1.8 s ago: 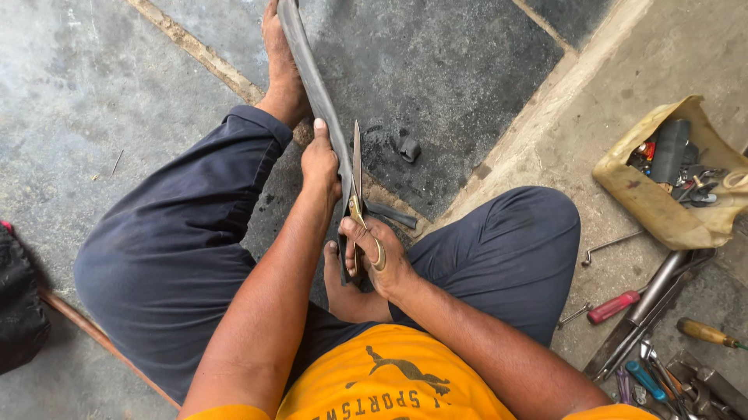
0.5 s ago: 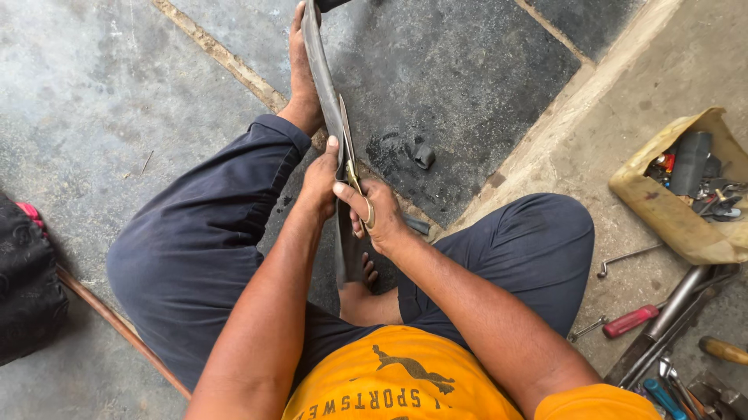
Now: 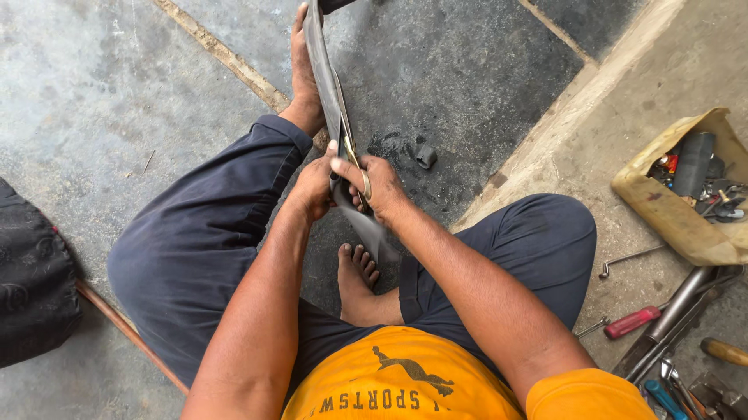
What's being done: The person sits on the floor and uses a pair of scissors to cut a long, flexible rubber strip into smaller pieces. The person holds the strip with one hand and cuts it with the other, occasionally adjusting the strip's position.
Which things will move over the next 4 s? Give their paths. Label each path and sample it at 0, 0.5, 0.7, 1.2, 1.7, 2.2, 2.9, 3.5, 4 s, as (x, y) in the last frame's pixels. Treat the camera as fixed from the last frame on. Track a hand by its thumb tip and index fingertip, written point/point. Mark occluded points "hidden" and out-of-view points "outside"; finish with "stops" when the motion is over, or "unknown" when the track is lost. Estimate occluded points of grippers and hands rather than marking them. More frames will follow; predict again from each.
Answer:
brass-handled scissors: (349, 148) (346, 156) (339, 160) (341, 157) (353, 176) (358, 197) (353, 214) (355, 201) (352, 203)
long gray rubber strip: (334, 128) (331, 126) (324, 120) (333, 121) (342, 137) (342, 162) (332, 178) (341, 160) (340, 158)
left hand: (332, 143)/(350, 169) (309, 96)/(325, 115) (297, 68)/(320, 87) (316, 101)/(336, 109) (336, 143)/(348, 160) (338, 174)/(352, 195) (304, 145)/(324, 177) (327, 138)/(343, 152) (327, 153)/(346, 170)
right hand: (336, 163)/(344, 176) (340, 181)/(343, 188) (331, 186)/(335, 194) (328, 169)/(336, 184) (341, 189)/(343, 206) (343, 212)/(349, 231) (344, 235)/(349, 245) (346, 210)/(344, 226) (338, 217)/(345, 231)

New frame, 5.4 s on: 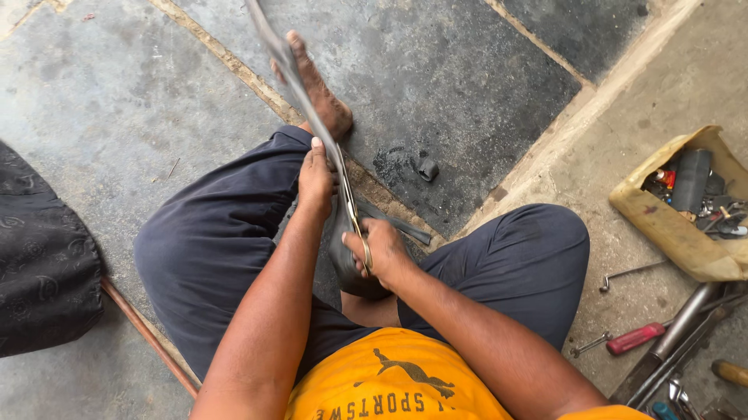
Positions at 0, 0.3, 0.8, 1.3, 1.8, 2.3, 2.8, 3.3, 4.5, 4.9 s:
brass-handled scissors: (353, 213) (350, 223) (341, 232) (345, 215) (348, 197) (354, 209) (359, 226) (350, 222) stops
long gray rubber strip: (334, 163) (325, 158) (318, 171) (335, 178) (339, 170) (337, 162) (336, 182) (337, 189) (331, 189) (326, 181)
left hand: (315, 141)/(334, 153) (306, 132)/(323, 151) (295, 143)/(318, 156) (311, 149)/(336, 163) (324, 155)/(339, 177) (330, 164)/(346, 188) (332, 192)/(355, 211) (324, 188)/(339, 209) (306, 156)/(330, 164) (308, 155)/(332, 169)
right hand: (344, 236)/(348, 241) (343, 252)/(349, 256) (329, 255)/(338, 267) (342, 226)/(340, 244) (344, 206)/(339, 228) (341, 228)/(351, 242) (352, 239)/(357, 260) (342, 248)/(346, 255) (345, 229)/(337, 251) (338, 237)/(342, 256)

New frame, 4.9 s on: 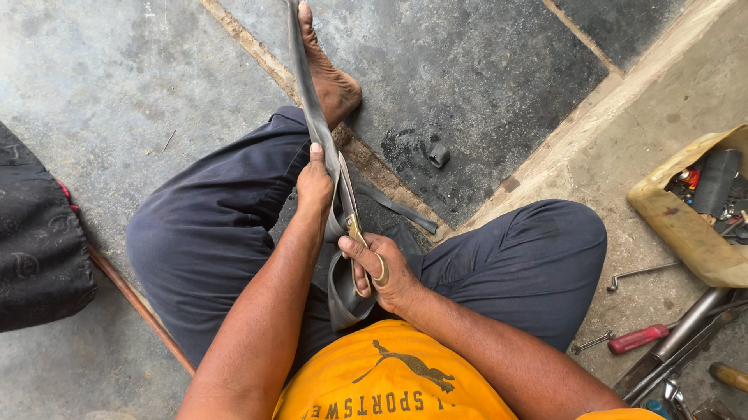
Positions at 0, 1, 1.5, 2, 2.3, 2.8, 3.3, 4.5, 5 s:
brass-handled scissors: (353, 224) (363, 191) (360, 207) (353, 217) (352, 224) (353, 227) (357, 210) (357, 205) (356, 190)
left hand: (315, 146)/(339, 160) (339, 173)/(358, 191) (340, 183)/(355, 204) (303, 128)/(331, 139) (310, 119)/(344, 137) (315, 131)/(338, 154) (321, 151)/(346, 168) (330, 173)/(350, 193) (337, 184)/(354, 210)
right hand: (346, 238)/(348, 255) (354, 204)/(358, 222) (349, 226)/(354, 235) (346, 244)/(350, 249) (344, 253)/(349, 259) (345, 255)/(346, 259) (347, 226)/(352, 243) (344, 217)/(351, 233) (347, 208)/(352, 220)

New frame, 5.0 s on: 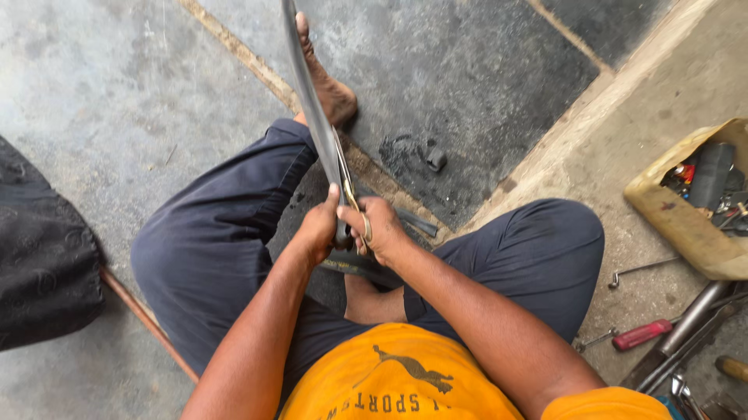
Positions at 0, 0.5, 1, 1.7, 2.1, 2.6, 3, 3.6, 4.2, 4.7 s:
brass-handled scissors: (349, 192) (353, 239) (350, 215) (354, 202) (353, 210) (348, 213) (347, 208) (349, 200) (352, 199) (355, 201)
long gray rubber strip: (332, 169) (328, 188) (334, 169) (335, 165) (332, 170) (321, 181) (323, 180) (335, 167) (331, 161) (337, 172)
left hand: (333, 188)/(351, 213) (296, 141)/(323, 155) (316, 154)/(335, 169) (330, 175)/(345, 195) (326, 178)/(347, 194) (296, 151)/(322, 167) (286, 126)/(313, 140) (320, 164)/(342, 176) (330, 171)/(351, 187) (331, 178)/(344, 186)
right hand: (341, 210)/(347, 222) (348, 263)/(354, 270) (338, 234)/(348, 250) (340, 222)/(349, 238) (341, 228)/(350, 239) (339, 233)/(351, 242) (335, 227)/(350, 240) (340, 213)/(343, 227) (341, 211)/(350, 226) (347, 219)/(351, 227)

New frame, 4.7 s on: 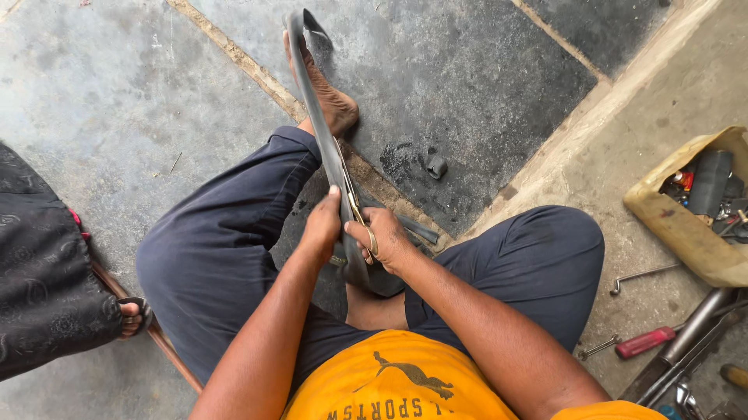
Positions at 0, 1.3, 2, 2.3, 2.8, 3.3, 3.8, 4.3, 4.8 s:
brass-handled scissors: (353, 203) (347, 208) (350, 215) (354, 199) (350, 209) (344, 216) (344, 205) (347, 208) (353, 201)
left hand: (329, 181)/(343, 189) (313, 139)/(332, 139) (315, 147)/(338, 150) (327, 162)/(346, 168) (322, 166)/(346, 175) (314, 105)/(324, 122) (312, 138)/(337, 150) (316, 142)/(338, 152) (327, 161)/(347, 165)
right hand: (345, 222)/(349, 229) (336, 223)/(340, 239) (337, 231)/(346, 246) (342, 212)/(346, 230) (338, 228)/(347, 240) (330, 238)/(344, 247) (329, 223)/(342, 235) (333, 226)/(346, 239) (344, 213)/(349, 230)

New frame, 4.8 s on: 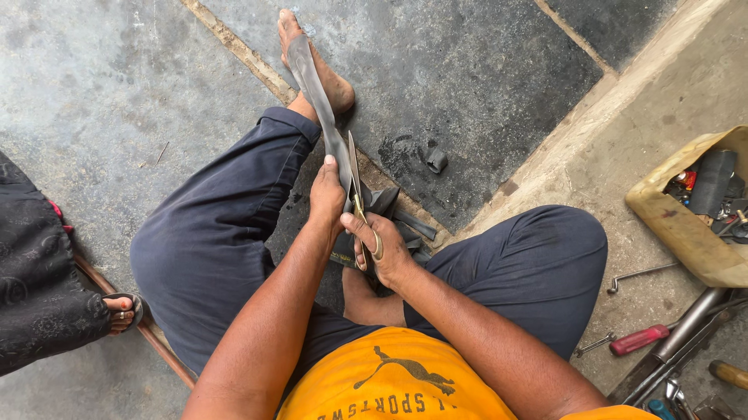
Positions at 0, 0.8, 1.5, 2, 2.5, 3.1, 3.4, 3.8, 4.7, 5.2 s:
brass-handled scissors: (358, 203) (362, 203) (365, 202) (365, 204) (369, 196) (415, 170) (385, 178) (400, 178) (477, 119) outside
long gray rubber strip: (345, 181) (349, 182) (350, 185) (350, 193) (356, 202) (368, 217) (365, 213) (368, 220) (401, 194) (422, 158)
left hand: (329, 159)/(348, 164) (337, 173)/(356, 177) (341, 186)/(360, 195) (338, 185)/(356, 194) (344, 190)/(362, 197) (345, 188)/(360, 193) (354, 190)/(363, 199) (359, 204)/(353, 186) (393, 165)/(376, 93) (425, 37)/outside
right hand: (349, 215)/(353, 232) (351, 218)/(356, 234) (351, 215)/(356, 230) (349, 219)/(360, 231) (354, 208)/(364, 224) (386, 189)/(393, 191) (369, 210)/(382, 188) (382, 208)/(388, 197) (438, 164)/(444, 138) (556, 82)/(576, 13)

